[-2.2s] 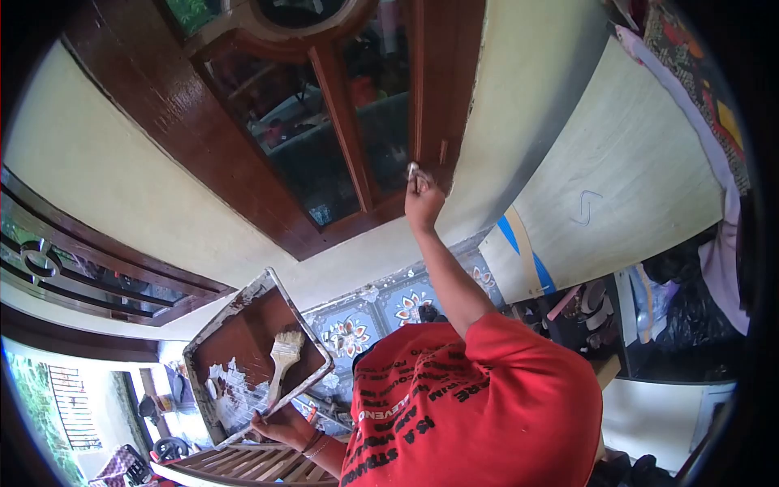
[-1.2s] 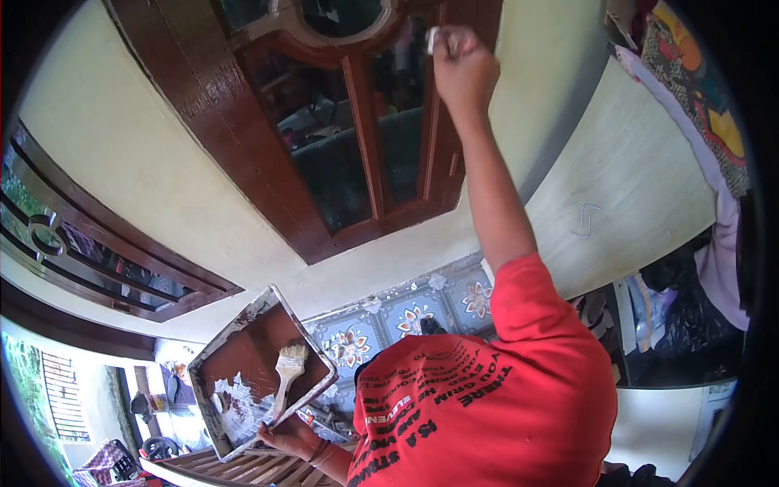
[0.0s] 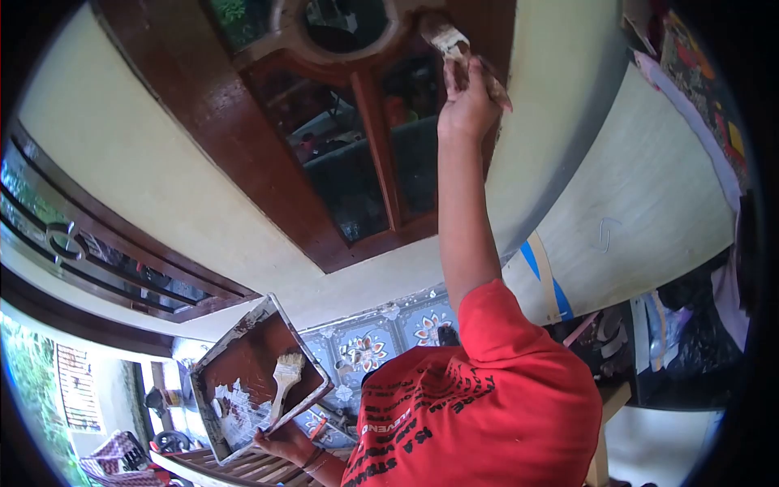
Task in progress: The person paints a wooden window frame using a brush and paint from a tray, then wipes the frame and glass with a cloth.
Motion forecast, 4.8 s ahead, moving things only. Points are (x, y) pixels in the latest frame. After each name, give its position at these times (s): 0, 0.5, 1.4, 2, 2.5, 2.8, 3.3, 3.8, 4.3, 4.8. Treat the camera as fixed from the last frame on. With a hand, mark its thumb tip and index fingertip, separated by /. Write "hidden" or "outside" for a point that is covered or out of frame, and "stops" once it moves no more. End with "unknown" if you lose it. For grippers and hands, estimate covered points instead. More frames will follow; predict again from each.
paint tray with brown paint: (259, 376) (262, 375) (249, 392) (253, 386) (255, 389) (254, 388) (251, 384) (251, 384) hidden hidden
small paintbrush with stained handle: (463, 57) (306, 242) (261, 320) (261, 320) (261, 320) (261, 320) (261, 320) hidden hidden hidden
paint-stained white cloth: hidden hidden (254, 484) (335, 435) (323, 443) (301, 453) (261, 284) (409, 143) (476, 80) (450, 53)
left hand: (254, 431)/(257, 424) (259, 437)/(264, 431) (263, 419)/(264, 411) (343, 441)/(334, 447) (327, 442)/(331, 447) (302, 453)/(308, 455) (255, 305)/(262, 300) (384, 155)/(385, 160) (462, 103)/(454, 95) (423, 69)/(417, 62)
right hand: (472, 62)/(475, 61) (308, 249)/(309, 236) (279, 326)/(282, 327) (298, 344)/(289, 338) (290, 344)/(280, 331) (286, 334)/(284, 330) (296, 248)/(292, 257) (422, 152)/(412, 152) (470, 82)/(465, 79) (463, 59)/(450, 57)

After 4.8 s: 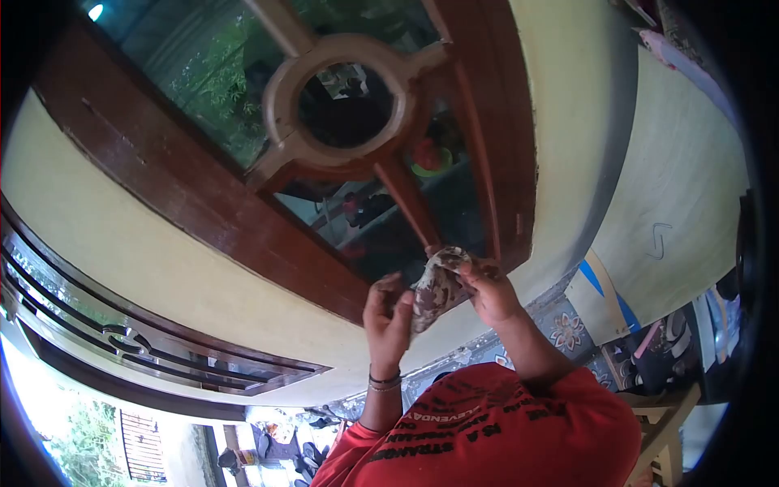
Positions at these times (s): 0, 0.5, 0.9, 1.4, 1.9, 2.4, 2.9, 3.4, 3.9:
paint-stained white cloth: (438, 286) (363, 226) (350, 215) (340, 205) (309, 210) (285, 210) (265, 217) (320, 308) (481, 332)
left hand: (409, 293)/(397, 275) (284, 332)/(285, 322) (259, 323)/(259, 315) (248, 325)/(251, 317) (247, 327)/(249, 319) (246, 327)/(250, 320) (247, 328)/(250, 319) (300, 341)/(309, 326) (456, 336)/(456, 323)
right hand: (462, 263)/(441, 258) (371, 228)/(373, 222) (370, 218)/(373, 210) (363, 213)/(364, 208) (334, 226)/(336, 219) (315, 218)/(314, 210) (303, 224)/(300, 218) (350, 302)/(341, 286) (520, 316)/(493, 317)

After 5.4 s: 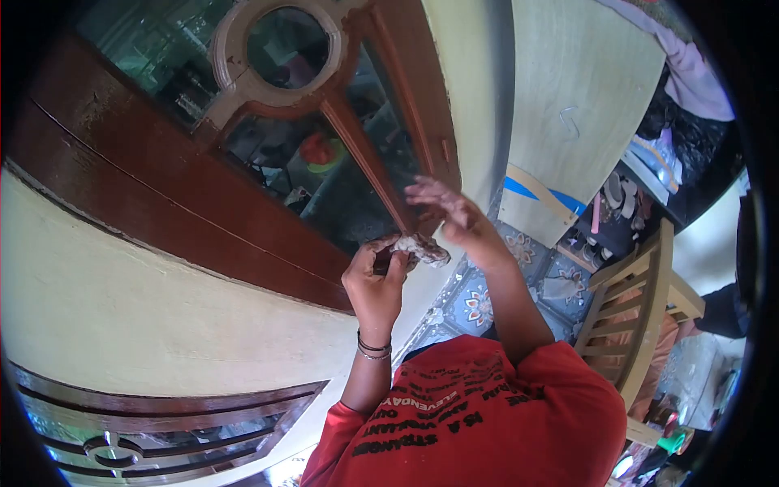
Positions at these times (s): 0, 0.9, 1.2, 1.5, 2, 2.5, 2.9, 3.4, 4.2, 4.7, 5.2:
paint-stained white cloth: (417, 250) (297, 154) (273, 144) (270, 142) (244, 125) (276, 160) (307, 194) (346, 274) (382, 242) (376, 237) (372, 206)
left hand: (401, 250)/(394, 244) (188, 358)/(181, 360) (199, 352)/(193, 354) (201, 363)/(195, 360) (204, 369)/(197, 361) (199, 368)/(198, 362) (198, 364)/(188, 363) (321, 294)/(314, 286) (335, 259)/(332, 262) (348, 232)/(351, 238) (313, 211)/(313, 213)
right hand: (444, 227)/(420, 184) (274, 153)/(279, 137) (252, 130)/(256, 123) (260, 128)/(263, 120) (255, 134)/(250, 121) (236, 152)/(226, 140) (298, 173)/(291, 161) (342, 279)/(326, 237) (420, 218)/(413, 218) (391, 205)/(385, 214) (405, 178)/(385, 182)

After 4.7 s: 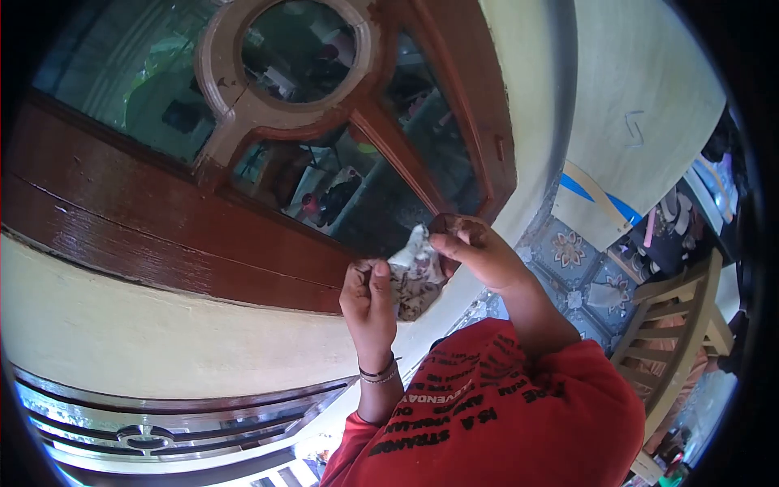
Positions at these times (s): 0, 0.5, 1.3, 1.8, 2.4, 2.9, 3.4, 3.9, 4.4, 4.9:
paint-stained white cloth: (415, 273) (411, 246) (366, 302) (386, 187) (362, 143) (344, 152) (292, 154) (260, 187) (281, 206) (372, 227)
left hand: (384, 265)/(388, 268) (345, 243)/(346, 242) (284, 294)/(273, 293) (292, 358)/(272, 346) (236, 351)/(228, 345) (231, 357)/(226, 348) (229, 359)/(226, 351) (229, 358)/(225, 350) (232, 358)/(227, 351) (259, 360)/(254, 348)
right hand: (434, 242)/(427, 245) (451, 221)/(428, 219) (424, 274)/(402, 274) (375, 197)/(372, 190) (362, 169)/(361, 154) (342, 169)/(347, 162) (292, 180)/(287, 166) (282, 203)/(275, 192) (293, 227)/(295, 223) (364, 209)/(369, 197)

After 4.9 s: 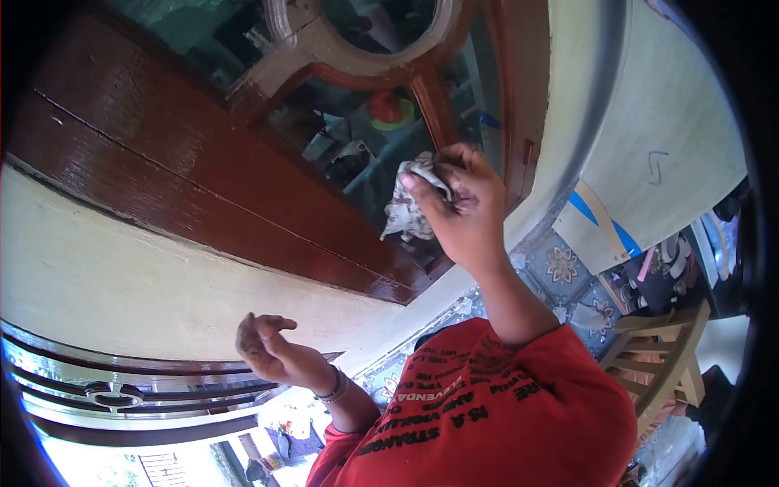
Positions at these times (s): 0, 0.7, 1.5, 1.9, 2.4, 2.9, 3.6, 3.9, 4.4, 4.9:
paint-stained white cloth: (414, 201) (432, 119) (451, 195) (418, 128) (380, 125) (330, 109) (310, 137) (341, 168) (314, 130) (347, 177)
left hand: (257, 328)/(252, 313) (403, 196)/(417, 170) (448, 223)/(419, 182) (414, 205)/(397, 168) (386, 215)/(370, 179) (351, 210)/(343, 158) (380, 224)/(346, 178) (390, 251)/(373, 208) (384, 235)/(380, 187) (399, 238)/(417, 197)
right hand: (410, 180)/(415, 169) (403, 160)/(417, 136) (457, 229)/(442, 176) (406, 170)/(406, 157) (378, 163)/(377, 156) (334, 156)/(342, 145) (339, 164)/(344, 175) (362, 201)/(363, 201) (351, 155)/(346, 140) (391, 189)/(378, 181)

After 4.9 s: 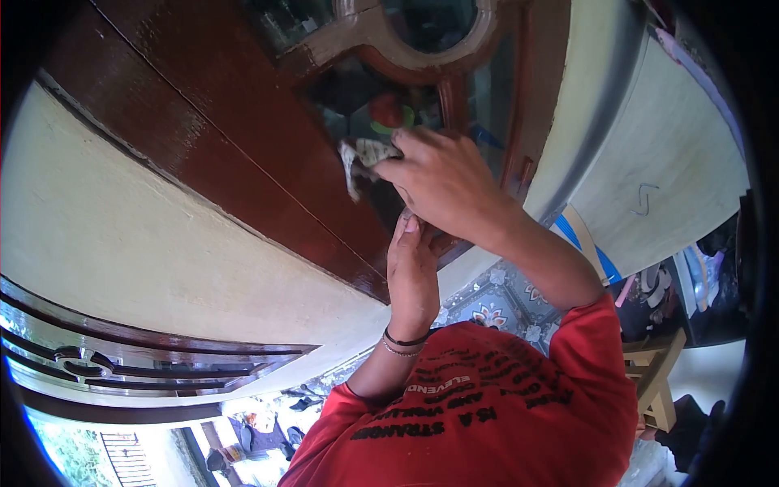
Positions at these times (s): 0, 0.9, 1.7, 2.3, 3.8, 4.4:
paint-stained white cloth: (365, 161) (443, 148) (342, 88) (416, 250) (534, 147) (541, 85)
left hand: (408, 225)/(427, 190) (426, 180)/(419, 160) (372, 247)/(371, 228) (418, 269)/(395, 235) (533, 172)/(523, 160) (528, 141)/(503, 118)
right hand: (405, 178)/(394, 169) (438, 168)/(446, 149) (358, 104)/(367, 87) (431, 267)/(424, 259) (533, 151)/(533, 145) (538, 88)/(536, 80)

